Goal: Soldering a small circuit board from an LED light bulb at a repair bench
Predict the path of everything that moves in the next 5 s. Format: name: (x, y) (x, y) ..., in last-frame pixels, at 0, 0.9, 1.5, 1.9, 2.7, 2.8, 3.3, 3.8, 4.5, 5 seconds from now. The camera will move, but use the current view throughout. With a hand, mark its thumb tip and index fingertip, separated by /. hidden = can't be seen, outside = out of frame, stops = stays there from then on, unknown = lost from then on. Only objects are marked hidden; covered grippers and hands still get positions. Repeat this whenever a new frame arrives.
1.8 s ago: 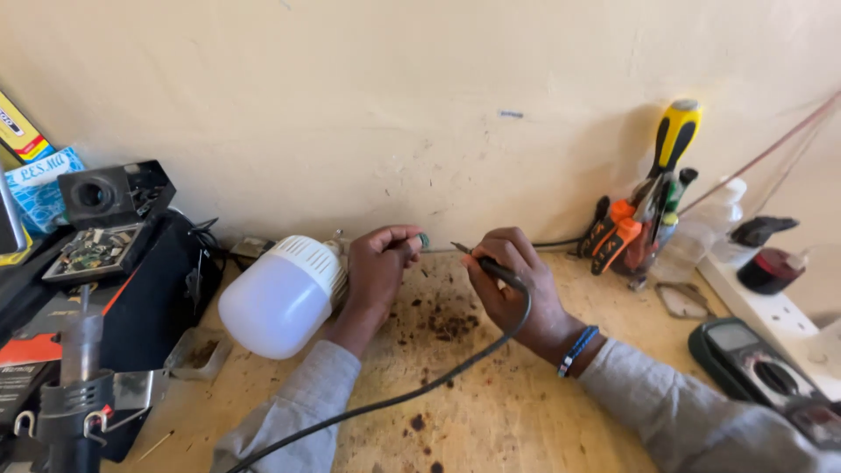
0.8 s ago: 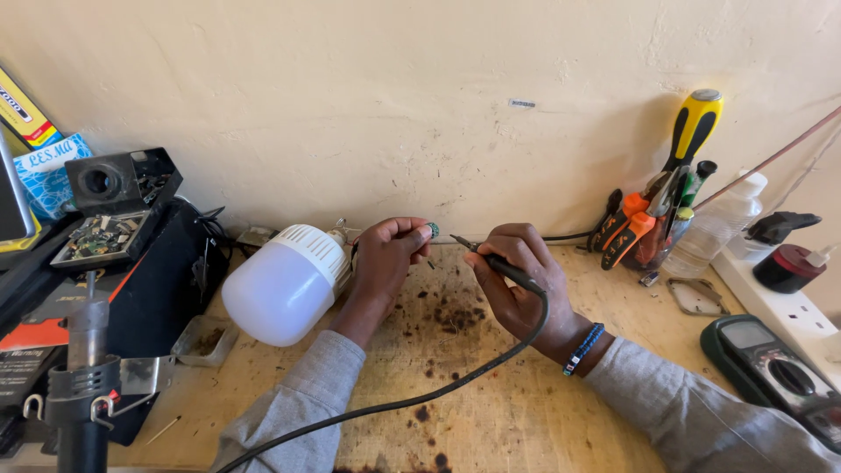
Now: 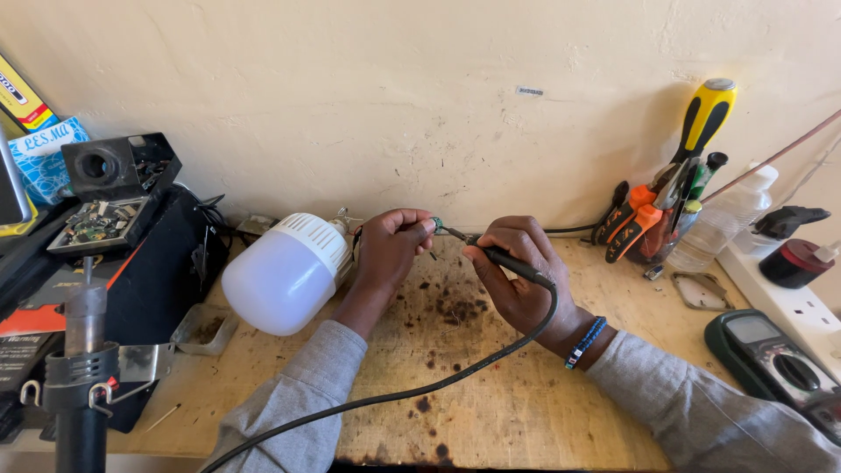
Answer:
small round green circuit board: (436, 225) (437, 225) (437, 224) (434, 220) (441, 217) (444, 216) (449, 219) (459, 223) (458, 223) (466, 238)
left hand: (431, 221)/(431, 217) (430, 223)/(431, 217) (431, 222)/(432, 217) (428, 219)/(428, 213) (436, 215)/(435, 207) (438, 216)/(438, 207) (443, 217)/(443, 214) (456, 229)/(453, 215) (455, 229)/(454, 214) (463, 240)/(463, 228)
right hand: (472, 245)/(483, 239) (469, 245)/(479, 241) (471, 246)/(480, 242) (474, 239)/(484, 237) (472, 238)/(482, 238) (473, 235)/(483, 237) stops

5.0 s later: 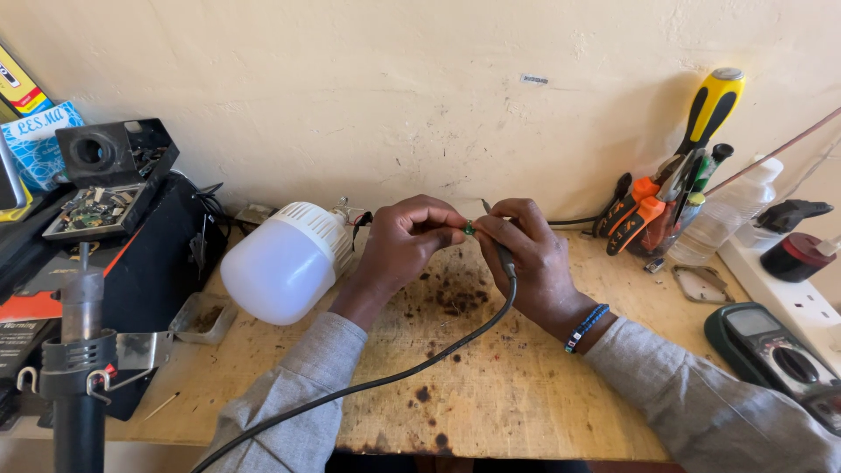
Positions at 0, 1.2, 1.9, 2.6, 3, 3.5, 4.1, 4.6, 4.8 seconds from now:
black corded soldering iron: (502, 246) (501, 242) (511, 245) (496, 229) (31, 131) outside (46, 156) (47, 189) (47, 189)
small round green circuit board: (468, 229) (470, 230) (451, 218) (465, 275) hidden hidden hidden (461, 273) (461, 273)
left hand: (465, 231)/(465, 218) (463, 228)/(469, 221) (440, 216)/(446, 213) (459, 264)/(458, 270) (445, 269)/(432, 277) (441, 270)/(430, 275) (436, 272)/(427, 272) (443, 220)/(434, 238) (386, 193)/(364, 174)
right hand: (481, 226)/(474, 222) (482, 230)/(483, 229) (484, 229)/(490, 231) (465, 210)/(476, 207) outside/(35, 139) outside (70, 174)/(48, 151) (352, 159)/(346, 153) (413, 187)/(400, 183)

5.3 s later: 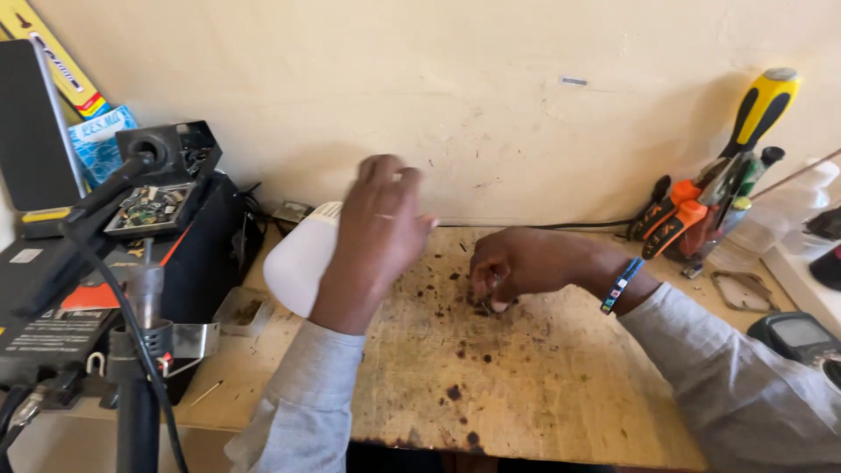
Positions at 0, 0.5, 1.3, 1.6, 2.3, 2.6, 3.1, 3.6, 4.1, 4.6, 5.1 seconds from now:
black corded soldering iron: (113, 185) (113, 185) (113, 185) (113, 185) (113, 185) (113, 185) (64, 179) (479, 77) (463, 169) (415, 108) (302, 176)
large white LED light bulb: (302, 260) (302, 260) (302, 260) (302, 260) (302, 260) (302, 260) (302, 260) (302, 260) (337, 285) (367, 242) (367, 242)
left hand: (430, 226)/(413, 188) (483, 210)/(490, 229) (483, 239)/(486, 238) (472, 230)/(477, 229) (473, 241)/(479, 236) (462, 237)/(464, 228) (454, 249)/(443, 233) (377, 228)/(382, 205) (321, 219)/(317, 226) (262, 189)/(265, 181) (268, 216)/(296, 227)
right hand: (494, 308)/(478, 291) (479, 261)/(475, 255) (489, 224)/(492, 227) (502, 212)/(503, 215) (495, 226)/(493, 234) (310, 187)/(263, 191) (71, 189)/(50, 176) (473, 57)/(472, 70) (468, 158)/(464, 160) (417, 96)/(420, 96) (291, 171)/(297, 178)

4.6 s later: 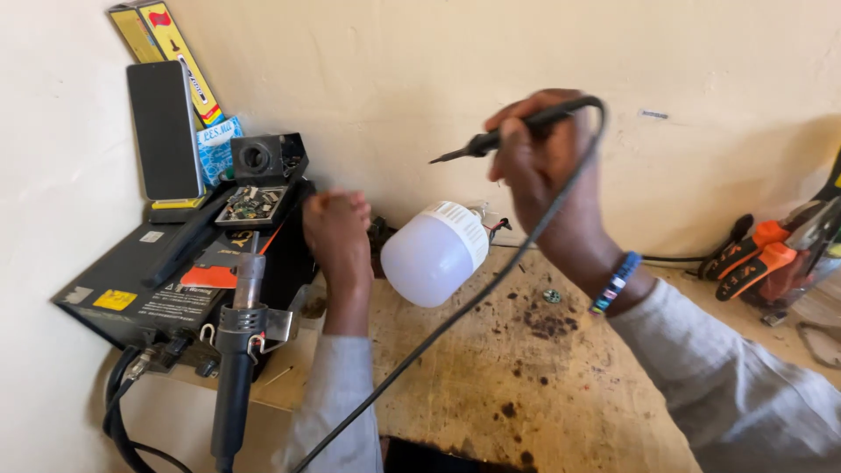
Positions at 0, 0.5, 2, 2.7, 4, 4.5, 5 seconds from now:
black corded soldering iron: (506, 133) (383, 186) (635, 212) (634, 253) (640, 267) (642, 272) (643, 279)
short thin solder wire: hidden hidden hidden (572, 251) (553, 277) (561, 273) (558, 286)
left hand: (343, 195)/(344, 189) (342, 220)/(365, 232) (579, 261)/(573, 258) (565, 266)/(562, 265) (546, 274)/(551, 272) (554, 274)/(561, 268) (549, 284)/(558, 283)
right hand: (512, 122)/(513, 122) (374, 181)/(379, 188) (636, 191)/(627, 203) (608, 243)/(630, 240) (614, 252)/(637, 258) (614, 258)/(632, 264) (616, 262)/(631, 271)

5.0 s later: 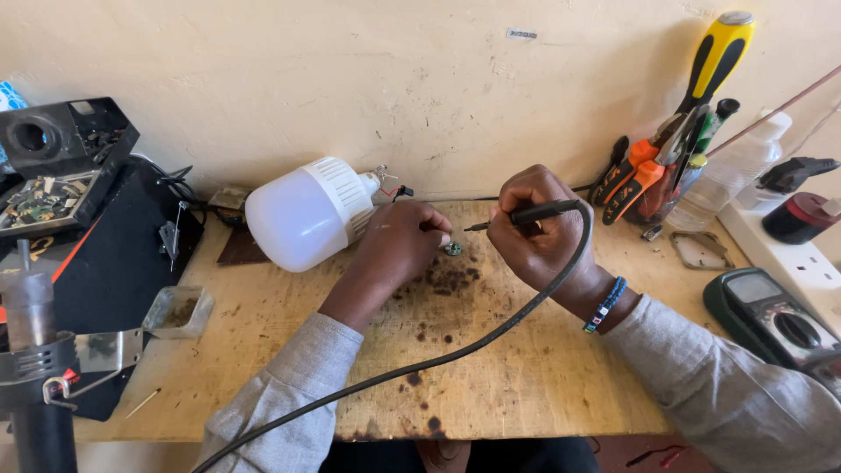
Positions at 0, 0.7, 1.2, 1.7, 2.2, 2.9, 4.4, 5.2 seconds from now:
left hand: (442, 236)/(452, 233) (449, 262)/(454, 251) (450, 261)/(457, 250) (448, 263)/(457, 251) (447, 263)/(456, 252) (449, 264)/(458, 252) (438, 231)/(448, 230) (433, 227)/(445, 225)
right hand: (495, 203)/(508, 211) (492, 212)/(503, 219) (485, 217)/(501, 225) (484, 218)/(498, 226) (485, 218)/(500, 226) (487, 216)/(501, 224) (488, 217)/(502, 224) (491, 210)/(508, 220)

